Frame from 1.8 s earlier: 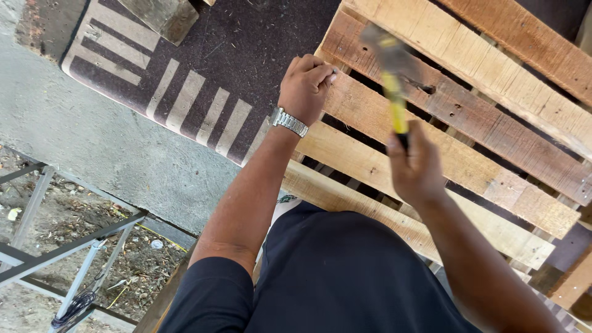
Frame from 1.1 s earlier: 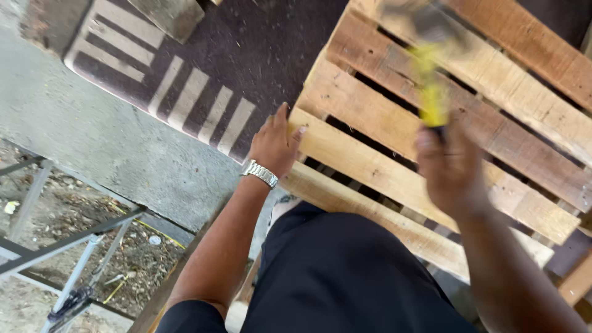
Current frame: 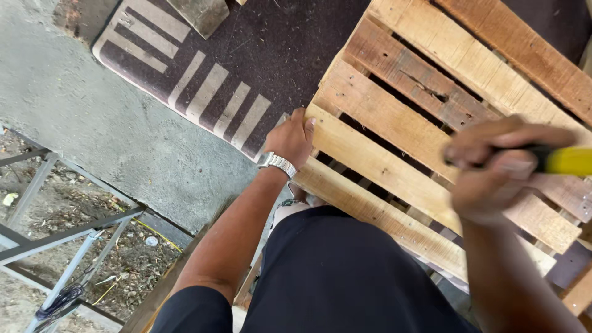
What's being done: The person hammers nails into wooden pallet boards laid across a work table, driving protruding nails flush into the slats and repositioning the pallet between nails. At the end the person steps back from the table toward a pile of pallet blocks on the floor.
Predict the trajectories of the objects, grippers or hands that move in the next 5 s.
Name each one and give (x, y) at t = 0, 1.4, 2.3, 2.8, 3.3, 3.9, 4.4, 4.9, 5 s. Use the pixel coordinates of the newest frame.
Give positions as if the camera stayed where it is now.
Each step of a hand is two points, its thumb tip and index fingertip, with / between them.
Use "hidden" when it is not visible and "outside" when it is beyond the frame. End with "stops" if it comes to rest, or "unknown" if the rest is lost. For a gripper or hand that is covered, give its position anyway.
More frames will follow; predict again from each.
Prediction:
claw hammer with yellow and black handle: (569, 161) (371, 150) (360, 145) (355, 145) (362, 136) (370, 132) (378, 127) (384, 120) (384, 119)
left hand: (311, 122)/(302, 114) (295, 98)/(300, 93) unknown
right hand: (492, 148)/(466, 147) (363, 173)/(360, 185) (359, 172)/(383, 174) (356, 173)/(381, 174) (363, 167)/(387, 171) (368, 166)/(392, 167) (375, 159)/(399, 162) (379, 153)/(403, 156) (381, 153)/(402, 157)

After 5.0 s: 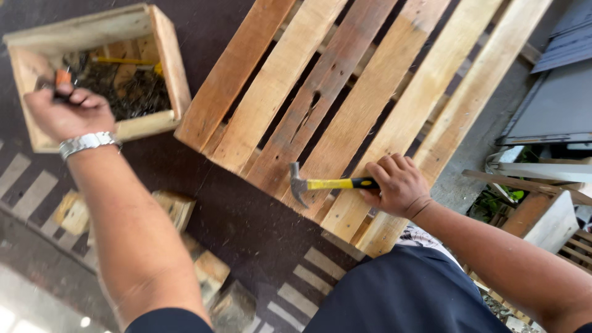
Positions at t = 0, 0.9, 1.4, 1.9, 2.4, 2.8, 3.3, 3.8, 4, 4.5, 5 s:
claw hammer with yellow and black handle: (331, 184) (324, 176) (322, 178) (322, 164) (264, 150) (234, 147) (228, 127) (235, 97) (234, 149) (224, 140) (217, 137)
bunch of dark nails: (61, 95) (232, 213) (214, 189) hidden hidden hidden hidden (221, 194) (243, 227) (260, 252) (262, 257)
left hand: (33, 74)/(51, 68) (224, 202)/(223, 198) (201, 175)/(206, 174) (208, 147)/(211, 145) (201, 149)/(204, 147) (203, 152)/(203, 146) (205, 150)/(204, 145) (211, 188)/(203, 177) (242, 226)/(235, 214) (250, 241)/(249, 239) (259, 249)/(256, 251)
right hand: (364, 190)/(370, 170) (354, 188)/(360, 174) (350, 190)/(356, 174) (348, 191)/(355, 185) (300, 177)/(297, 161) (274, 174)/(267, 158) (262, 162)/(264, 152) (258, 157)/(258, 148) (263, 163)/(269, 155) (258, 156)/(264, 148) (256, 157)/(263, 146)

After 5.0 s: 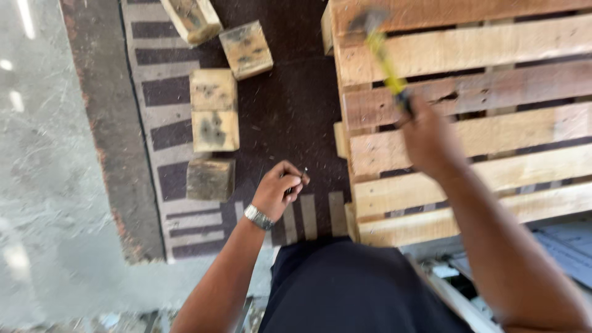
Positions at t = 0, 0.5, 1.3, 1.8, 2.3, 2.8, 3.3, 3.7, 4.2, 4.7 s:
claw hammer with yellow and black handle: (388, 67) (385, 104) (397, 154) (440, 149) (486, 151) (568, 209) (535, 201) (580, 205) (550, 189) (397, 200)
bunch of dark nails: (294, 185) (304, 164) hidden hidden (338, 117) (302, 170) (297, 177) (293, 175) (292, 181) (316, 191)
left hand: (297, 176)/(295, 176) (308, 157)/(314, 150) (357, 102)/(360, 101) (365, 106)/(367, 103) (351, 109)/(355, 89) (301, 170)/(306, 153) (295, 166)/(300, 167) (299, 166)/(303, 162) (296, 167)/(298, 173) (317, 187)/(324, 174)
right hand: (400, 114)/(408, 111) (391, 148)/(397, 151) (399, 190)/(405, 191) (423, 186)/(428, 184) (438, 182)/(443, 181) (518, 206)/(508, 176) (472, 188)/(461, 187) (514, 174)/(504, 169) (473, 175)/(477, 172) (408, 234)/(414, 234)

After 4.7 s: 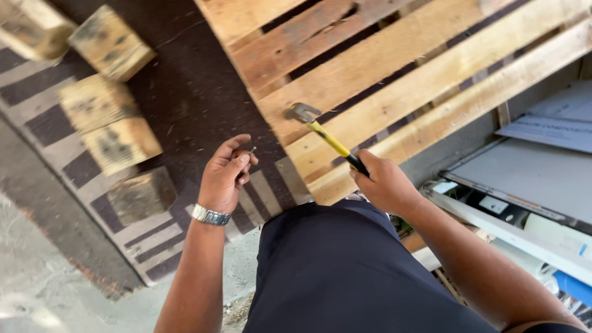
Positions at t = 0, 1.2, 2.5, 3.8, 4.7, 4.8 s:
claw hammer with yellow and black handle: (330, 141) (486, 111) (486, 105) outside outside outside
bunch of dark nails: (246, 163) (431, 79) hidden hidden hidden hidden
left hand: (244, 158)/(247, 142) (434, 79)/(437, 72) (442, 77)/(442, 74) (379, 67)/(375, 64) (380, 65)/(376, 57) (376, 72)/(374, 59)
right hand: (352, 171)/(359, 169) (492, 151)/(489, 151) (500, 139)/(503, 135) outside outside/(568, 122) outside

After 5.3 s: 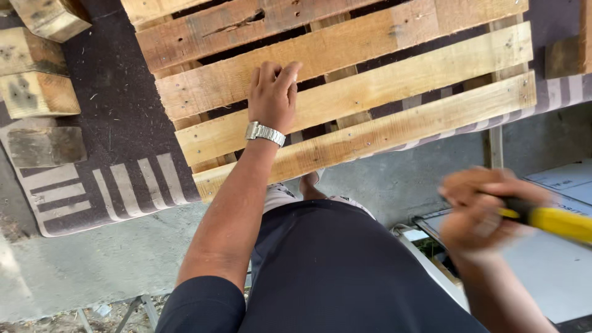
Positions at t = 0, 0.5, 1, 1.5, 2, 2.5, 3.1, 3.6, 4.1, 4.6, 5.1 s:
claw hammer with yellow and black handle: (560, 223) (468, 160) (383, 143) (410, 150) (433, 161) (476, 213) (374, 153) (363, 151) (367, 139) (393, 123) (419, 122)
bunch of dark nails: hidden hidden hidden hidden hidden hidden hidden hidden hidden (260, 134) (262, 151)
left hand: (291, 81)/(296, 69) (284, 80)/(285, 77) (344, 93)/(344, 90) (344, 100)/(349, 97) (343, 100)/(349, 97) (302, 95)/(306, 81) (293, 89)/(294, 87) (291, 89)/(291, 83) (287, 86)/(288, 79) (261, 130)/(261, 118) (266, 141)/(270, 140)
right hand: (472, 198)/(469, 188) (427, 165)/(427, 166) (382, 178)/(391, 184) (392, 178)/(399, 180) (399, 177)/(402, 180) (420, 194)/(422, 194) (369, 168)/(381, 175) (365, 173)/(375, 177) (371, 167)/(380, 173) (387, 166)/(395, 173) (400, 169)/(404, 177)

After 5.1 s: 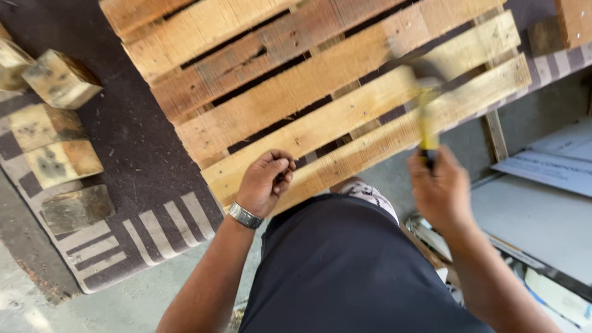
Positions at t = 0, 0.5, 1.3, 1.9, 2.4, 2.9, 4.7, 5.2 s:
claw hammer with yellow and black handle: (426, 118) (463, 128) (395, 148) (432, 155) (428, 137) (418, 101) (381, 118) (380, 114)
bunch of dark nails: (282, 172) (280, 161) (282, 100) (311, 68) hidden hidden (263, 137) (274, 123)
left hand: (284, 162)/(288, 160) (278, 159)/(283, 149) (292, 99)/(294, 98) (324, 67)/(324, 63) (348, 77)/(348, 76) (347, 79)/(346, 77) (259, 125)/(271, 130) (273, 119)/(282, 121)
right hand: (417, 166)/(421, 171) (429, 168)/(428, 166) (402, 179)/(411, 184) (414, 182)/(420, 185) (428, 167)/(434, 167) (414, 138)/(420, 141) (392, 137)/(399, 145) (389, 143)/(396, 145)

